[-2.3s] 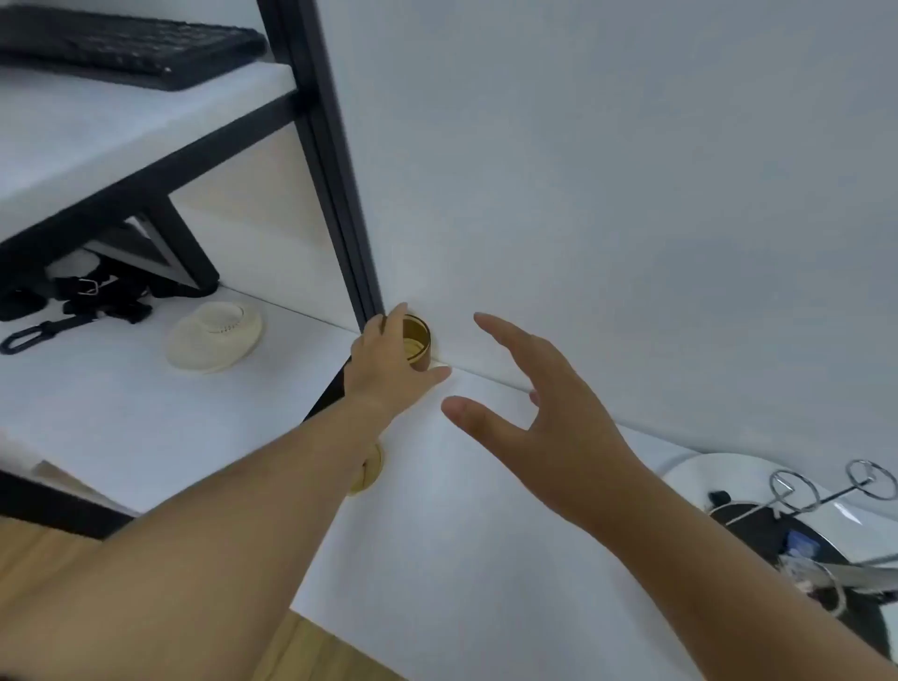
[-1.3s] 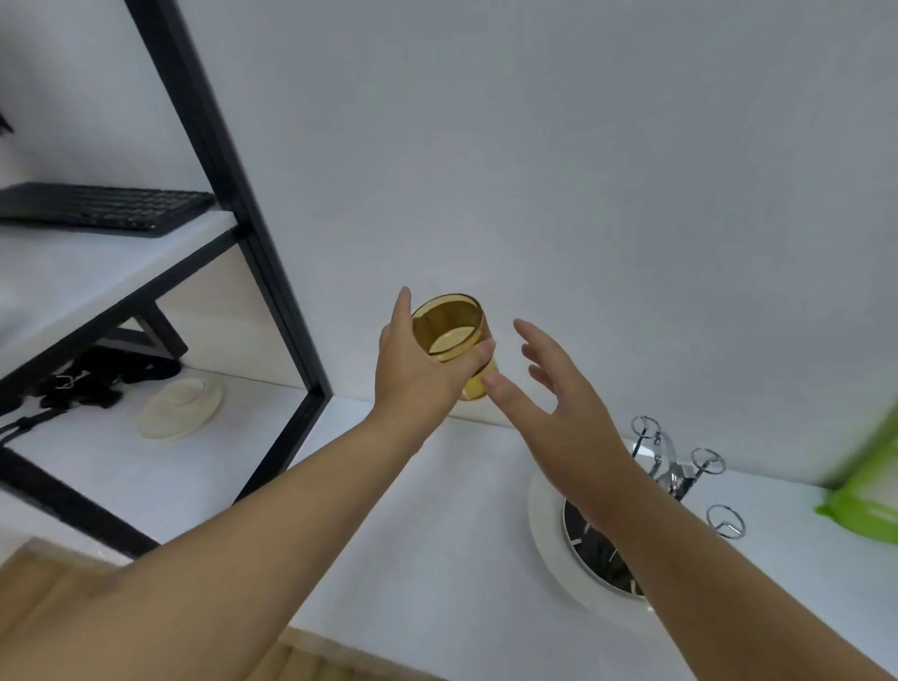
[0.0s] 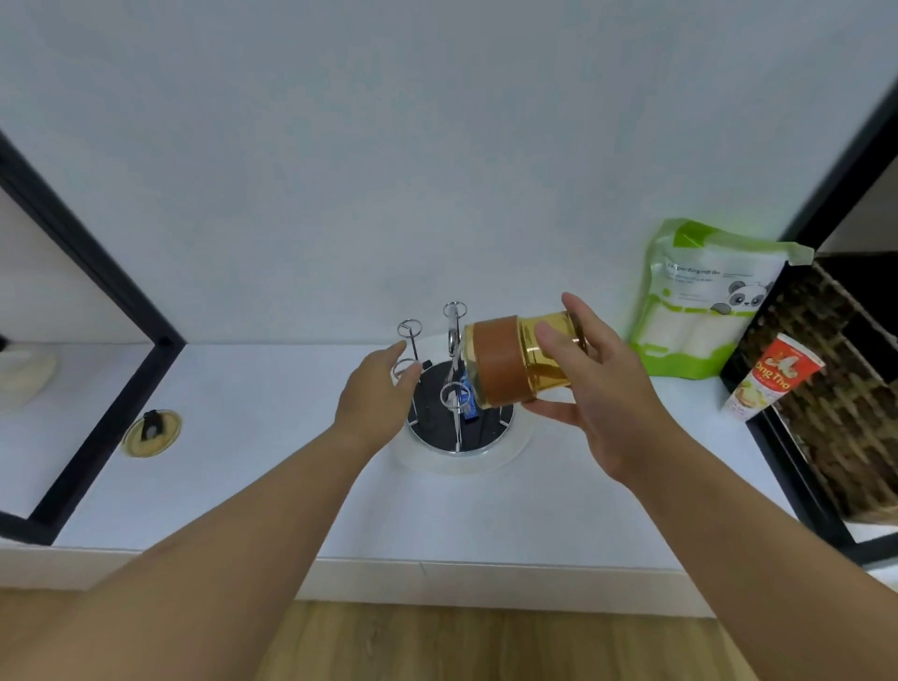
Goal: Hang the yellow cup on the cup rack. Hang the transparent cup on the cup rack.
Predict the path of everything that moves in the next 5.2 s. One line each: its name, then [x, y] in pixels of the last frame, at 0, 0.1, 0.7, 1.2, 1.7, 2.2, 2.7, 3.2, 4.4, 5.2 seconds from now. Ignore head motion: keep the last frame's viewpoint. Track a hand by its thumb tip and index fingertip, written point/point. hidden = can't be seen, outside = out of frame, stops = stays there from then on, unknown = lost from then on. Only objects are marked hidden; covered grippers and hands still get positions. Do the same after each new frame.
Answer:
yellow cup with brown band: [522, 358] [508, 366] [459, 394] [455, 407] [453, 406] [478, 398] [504, 374] [502, 378] hidden hidden
metal cup rack with round base: [456, 400] [455, 401] [449, 402] [448, 403] [448, 403] [453, 401] [459, 401] [457, 401] [455, 372] [455, 372]
left hand: [416, 363]/[403, 345] [420, 364]/[416, 353] [417, 368]/[416, 357] [417, 367]/[416, 356] [417, 368]/[416, 355] [441, 381]/[432, 371] [425, 389]/[423, 364] [409, 390]/[411, 363] unknown
right hand: [541, 325]/[563, 291] [518, 338]/[546, 295] [441, 405]/[458, 320] [440, 423]/[463, 322] [432, 426]/[461, 322] [460, 431]/[487, 326] [483, 435]/[495, 350] [471, 436]/[494, 357] unknown

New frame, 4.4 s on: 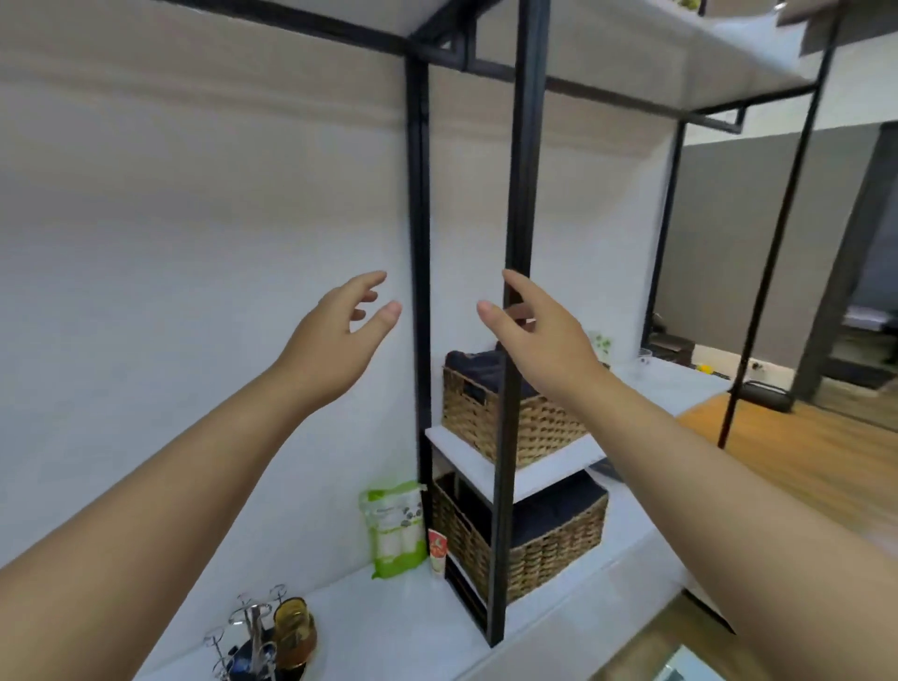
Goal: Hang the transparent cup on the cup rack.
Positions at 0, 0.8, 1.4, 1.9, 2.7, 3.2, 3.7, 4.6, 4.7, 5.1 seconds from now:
transparent cup: hidden hidden hidden hidden [629, 369] [629, 369] [647, 345] [703, 270] [701, 268] [678, 281]
left hand: [391, 300]/[384, 269] [750, 303]/[720, 285] [761, 301]/[743, 285] [729, 323]/[709, 305] [676, 358]/[645, 340] [661, 355]/[630, 339] [681, 332]/[648, 314] [774, 247]/[721, 223] [780, 242]/[724, 217] [791, 217]/[721, 217]
right hand: [485, 298]/[505, 266] [875, 300]/[854, 283] [827, 294]/[831, 276] [788, 301]/[788, 287] [728, 344]/[720, 331] [708, 343]/[699, 332] [707, 332]/[699, 324] [744, 275]/[737, 253] [747, 273]/[735, 251] [771, 287]/[722, 259]

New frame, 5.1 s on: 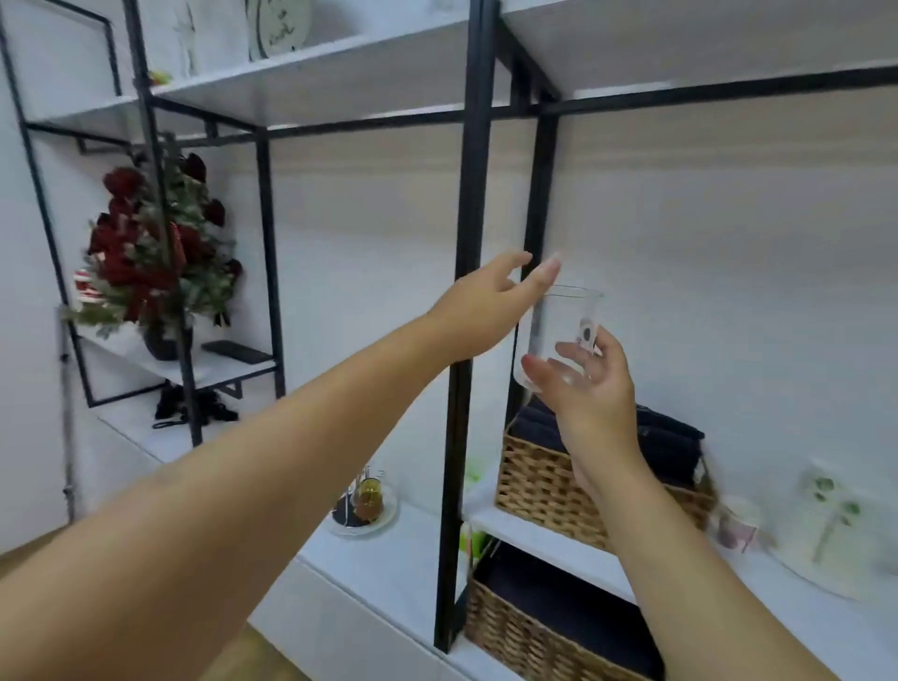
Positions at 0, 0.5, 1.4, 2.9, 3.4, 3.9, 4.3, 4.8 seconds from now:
transparent cup: [560, 338] [322, 345] [320, 339] [361, 455] [354, 482] [346, 487] [341, 488] [341, 495]
metal cup rack with round base: [358, 506] [358, 506] [358, 506] [358, 506] [347, 498] [345, 497] [342, 496] [339, 493]
left hand: [558, 261]/[536, 256] [195, 345]/[200, 336] [277, 335]/[273, 325] [334, 452]/[340, 447] [335, 470]/[340, 468] stops
right hand: [524, 354]/[583, 319] [280, 361]/[333, 335] [299, 342]/[331, 326] [344, 445]/[375, 438] [341, 478]/[362, 460] [337, 486]/[354, 460] [331, 484]/[347, 467] [331, 495]/[348, 478]

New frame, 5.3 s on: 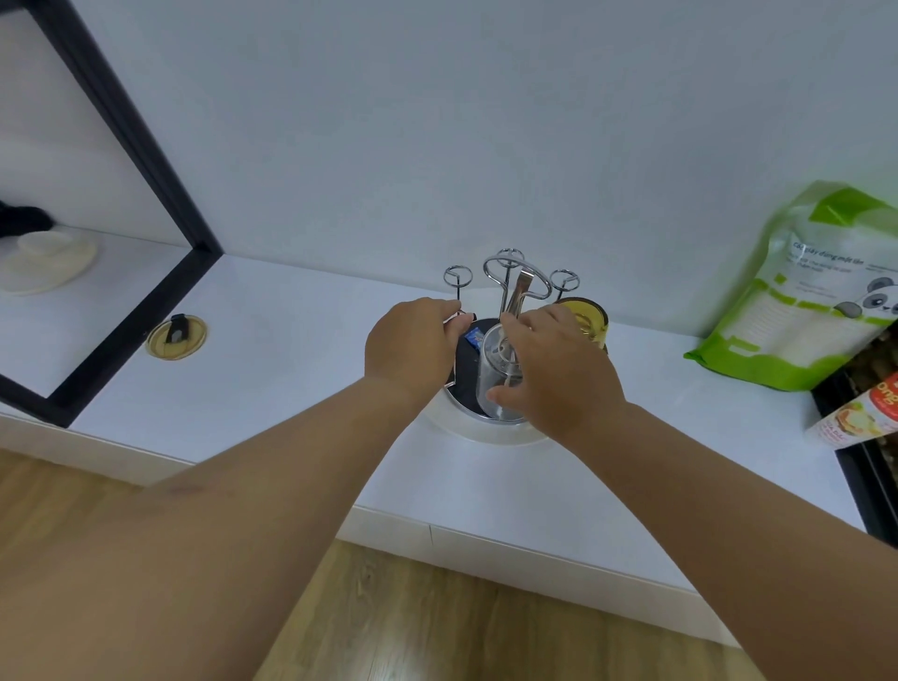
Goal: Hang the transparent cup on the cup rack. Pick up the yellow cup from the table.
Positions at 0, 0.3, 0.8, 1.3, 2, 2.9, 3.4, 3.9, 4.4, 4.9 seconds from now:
yellow cup with brown band: [582, 326] [582, 326] [565, 341] [572, 336] [565, 292] [565, 292] [565, 292] [565, 292] hidden hidden
transparent cup: [502, 371] [498, 369] [512, 370] [512, 370] [559, 352] [604, 359] [604, 359] [604, 359] hidden hidden
metal cup rack with round base: [500, 365] [501, 364] [508, 364] [507, 362] [506, 362] [539, 368] [539, 368] [539, 368] hidden hidden
left hand: [463, 309]/[454, 300] [457, 310]/[453, 317] [505, 341]/[493, 311] [446, 332]/[448, 317] [455, 346]/[457, 308] [502, 253]/[499, 207] unknown
right hand: [489, 384]/[506, 310] [478, 394]/[507, 302] [527, 395]/[551, 315] [538, 387]/[563, 305] [525, 390]/[549, 312] [608, 290]/[644, 186] unknown

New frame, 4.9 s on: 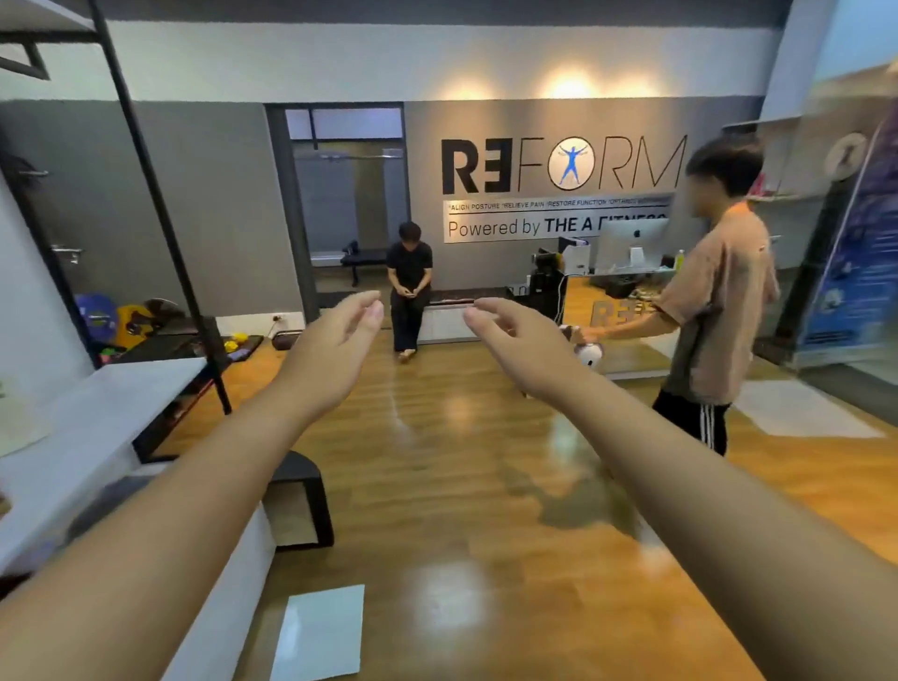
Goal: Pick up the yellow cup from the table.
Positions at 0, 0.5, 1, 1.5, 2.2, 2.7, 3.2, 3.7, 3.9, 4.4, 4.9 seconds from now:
left hand: [375, 302]/[381, 288] [471, 312]/[481, 303] [600, 323]/[612, 306] [766, 289]/[780, 276] outside outside outside outside outside outside outside
right hand: [469, 306]/[472, 299] [545, 311]/[558, 311] [668, 343]/[699, 344] [828, 307]/[866, 309] outside outside outside outside outside outside outside

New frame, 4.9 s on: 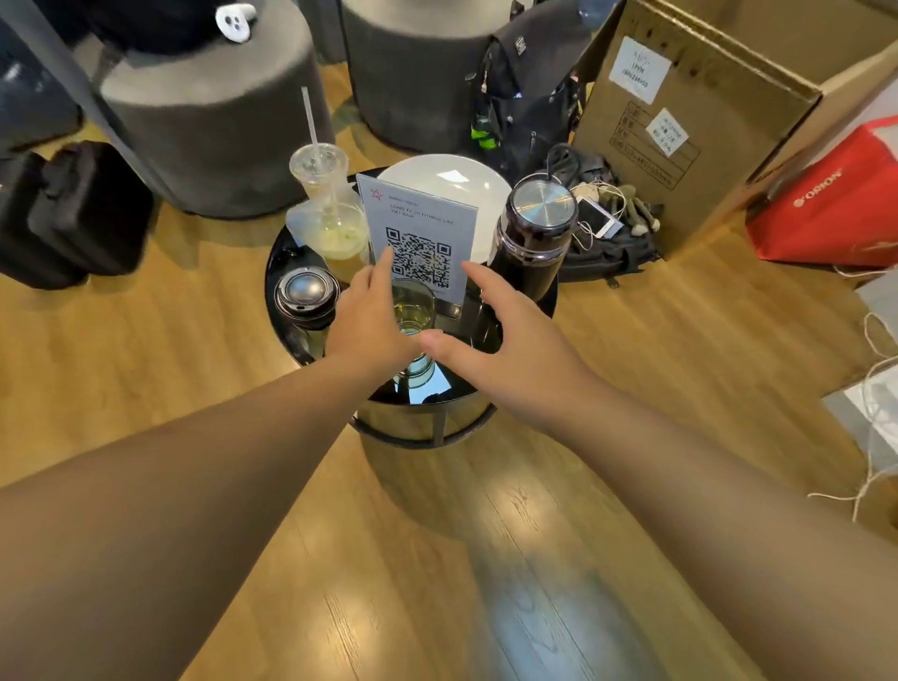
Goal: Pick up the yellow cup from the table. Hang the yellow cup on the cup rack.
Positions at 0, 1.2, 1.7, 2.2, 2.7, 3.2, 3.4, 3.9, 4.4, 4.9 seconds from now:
yellow glass tumbler: [410, 323] [435, 225] hidden hidden hidden hidden hidden hidden hidden hidden
left hand: [438, 333]/[386, 246] [467, 236]/[437, 148] unknown
right hand: [419, 330]/[464, 251] [527, 188]/[521, 186] unknown

